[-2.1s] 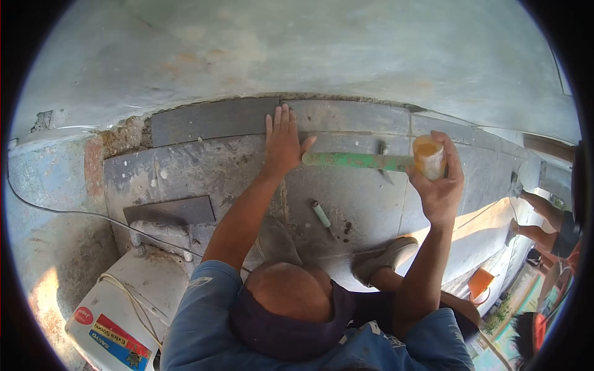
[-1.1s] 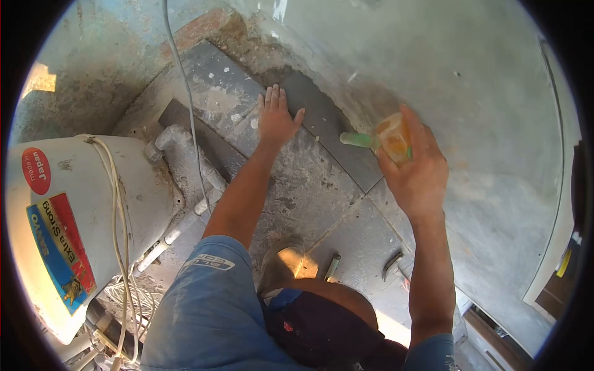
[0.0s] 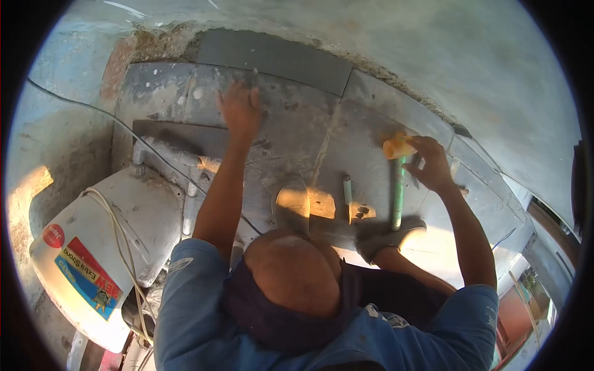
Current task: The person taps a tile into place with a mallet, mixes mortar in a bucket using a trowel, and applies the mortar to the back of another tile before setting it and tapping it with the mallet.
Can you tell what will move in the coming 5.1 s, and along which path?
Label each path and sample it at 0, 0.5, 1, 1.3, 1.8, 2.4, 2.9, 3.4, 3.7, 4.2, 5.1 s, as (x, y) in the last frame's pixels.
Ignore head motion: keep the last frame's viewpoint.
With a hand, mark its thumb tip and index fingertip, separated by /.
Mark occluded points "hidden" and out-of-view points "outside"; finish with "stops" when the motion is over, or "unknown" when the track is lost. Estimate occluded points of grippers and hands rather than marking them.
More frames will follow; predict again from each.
mallet with green handle and amber head: (400, 173) (403, 168) (403, 168) (403, 168) (403, 168) (403, 168) (403, 168) (403, 168) (403, 168) (399, 172) (246, 45)
small flat wooden scraper: hidden hidden (439, 128) (325, 120) (183, 50) (196, 38) (188, 49) (160, 58) (296, 140) (262, 157) hidden
left hand: (247, 93)/(239, 93) (248, 123)/(238, 112) (341, 149)/(341, 134) (312, 132)/(311, 112) (181, 47)/(181, 56) (196, 34)/(192, 37) (186, 47)/(188, 50) (162, 52)/(163, 58) (291, 142)/(287, 134) (261, 158)/(247, 144) unknown
right hand: (405, 166)/(408, 143) (446, 170)/(445, 171) (437, 136)/(442, 139) (319, 117)/(316, 117) (327, 116)/(339, 103) (321, 121)/(337, 106) (322, 120)/(338, 106) (322, 120)/(338, 106) (338, 123)/(354, 104) (382, 172)/(419, 146) (259, 65)/(269, 53)

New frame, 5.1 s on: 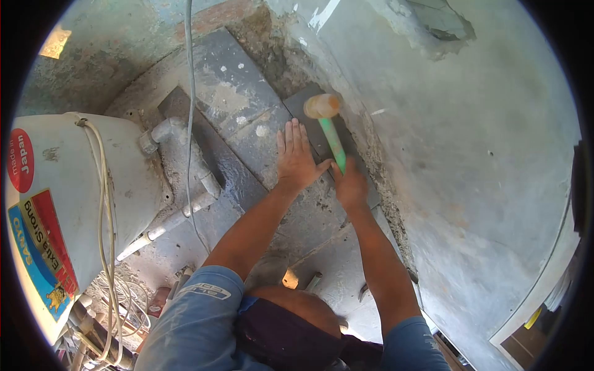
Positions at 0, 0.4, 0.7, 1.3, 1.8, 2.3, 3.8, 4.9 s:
mallet with green handle and amber head: (328, 125) (334, 129) (338, 141) (348, 151) (339, 135) (350, 147) (370, 208) (355, 175)
right hand: (334, 163)/(346, 158) (338, 165)/(349, 164) (345, 178)/(357, 176) (350, 186)/(363, 183) (348, 173)/(360, 170) (348, 178)/(361, 176) (367, 231)/(379, 227) (364, 211)/(375, 210)

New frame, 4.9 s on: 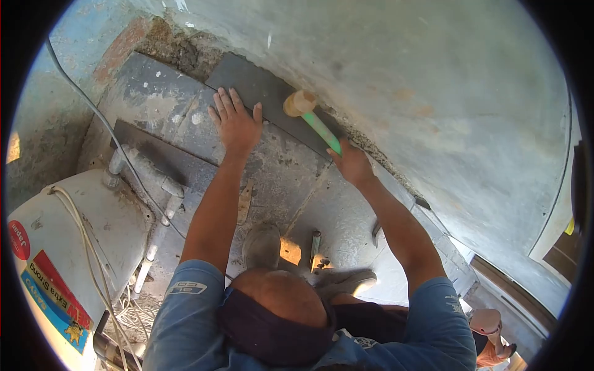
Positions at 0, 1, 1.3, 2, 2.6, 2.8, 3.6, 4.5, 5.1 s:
mallet with green handle and amber head: (313, 119) (293, 113) (280, 98) (269, 96) (274, 97) (309, 124) (333, 143) (334, 149) (370, 210)
right hand: (330, 150)/(342, 145) (308, 149)/(321, 147) (298, 136)/(312, 134) (287, 130)/(302, 129) (287, 134)/(303, 132) (321, 155)/(335, 153) (345, 176)/(356, 172) (348, 182)/(359, 180) (367, 235)/(375, 233)

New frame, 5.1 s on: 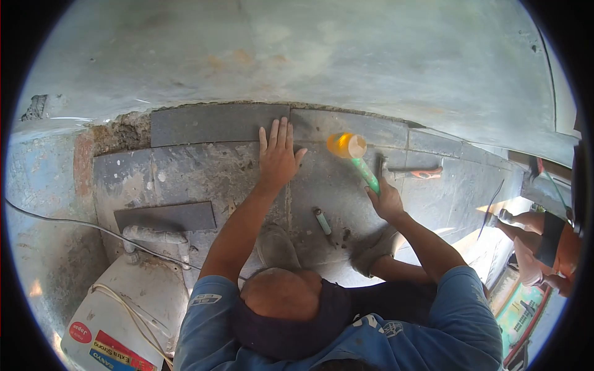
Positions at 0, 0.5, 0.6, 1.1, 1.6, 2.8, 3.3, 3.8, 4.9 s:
mallet with green handle and amber head: (358, 162) (234, 123) (197, 125) (184, 121) (231, 126) (321, 201) (332, 215) stops
left hand: (304, 149)/(289, 125) (256, 148)/(226, 134) (211, 139)/(180, 137) (176, 140)/(148, 146) (177, 140)/(150, 145) (215, 130)/(203, 119) (325, 191)/(337, 168) unknown
right hand: (366, 189)/(375, 183) (274, 144)/(286, 132) (237, 145)/(252, 131) (214, 138)/(226, 127) (264, 147)/(278, 137) (335, 220)/(340, 209) (459, 196)/(456, 182) outside/(479, 363) outside

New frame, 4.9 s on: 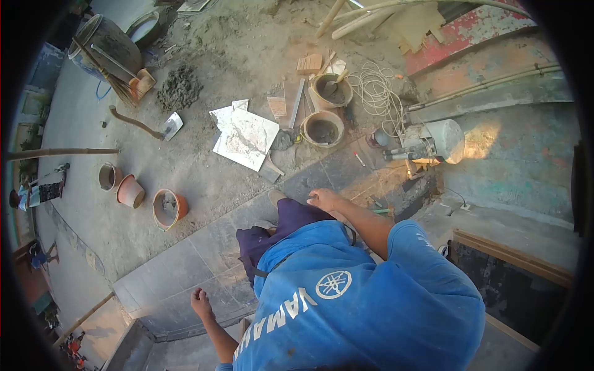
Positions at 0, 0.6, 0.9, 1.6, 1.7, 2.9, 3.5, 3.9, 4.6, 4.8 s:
trowel with wooden handle: (336, 82) (336, 82) (336, 82) (346, 81) (350, 89) (341, 142) (339, 140) (358, 143) (364, 168) (368, 166)
cement-coated orange bucket with yellow handle: (323, 129) (323, 129) (323, 129) (323, 129) (323, 129) (336, 130) (336, 130) (344, 133) (360, 159) (356, 159)
left hand: (204, 290)/(204, 291) (223, 196)/(215, 192) (302, 193)/(290, 192) (313, 143)/(303, 142) (311, 135)/(300, 133) (329, 135)/(326, 132) (326, 134)/(326, 131) (333, 134)/(331, 130) (351, 156)/(350, 155) (346, 156)/(346, 156)
right hand: (309, 204)/(312, 197) (384, 202)/(388, 203) (372, 109)/(376, 105) (353, 81)/(355, 78) (358, 88)/(360, 85) (344, 143)/(344, 141) (344, 143)/(344, 140) (366, 149)/(365, 144) (372, 170)/(371, 168) (374, 170)/(374, 167)

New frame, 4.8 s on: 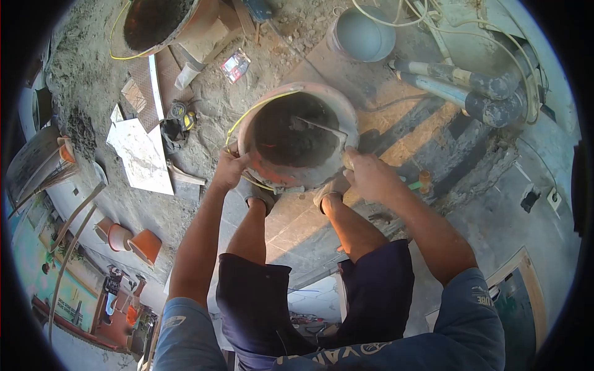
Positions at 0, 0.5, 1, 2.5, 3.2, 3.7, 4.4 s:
trowel with wooden handle: (340, 139) (324, 141) (324, 141) (316, 129) (280, 116) (304, 145) (271, 132)
cement-coated orange bucket with yellow handle: (298, 134) (294, 134) (292, 130) (287, 134) (285, 125) (287, 130) (283, 127)
left hand: (254, 153)/(257, 148) (247, 150)/(250, 144) (248, 143)/(247, 138) (240, 151)/(245, 130) (241, 134)/(242, 127) (241, 136)/(244, 118) (237, 135)/(237, 121)
right hand: (346, 173)/(350, 153) (355, 43)/(355, 47) (351, 20)/(360, 32) (330, 150)/(334, 142) (285, 155)/(292, 150) (315, 179)/(314, 156) (287, 185)/(286, 160)

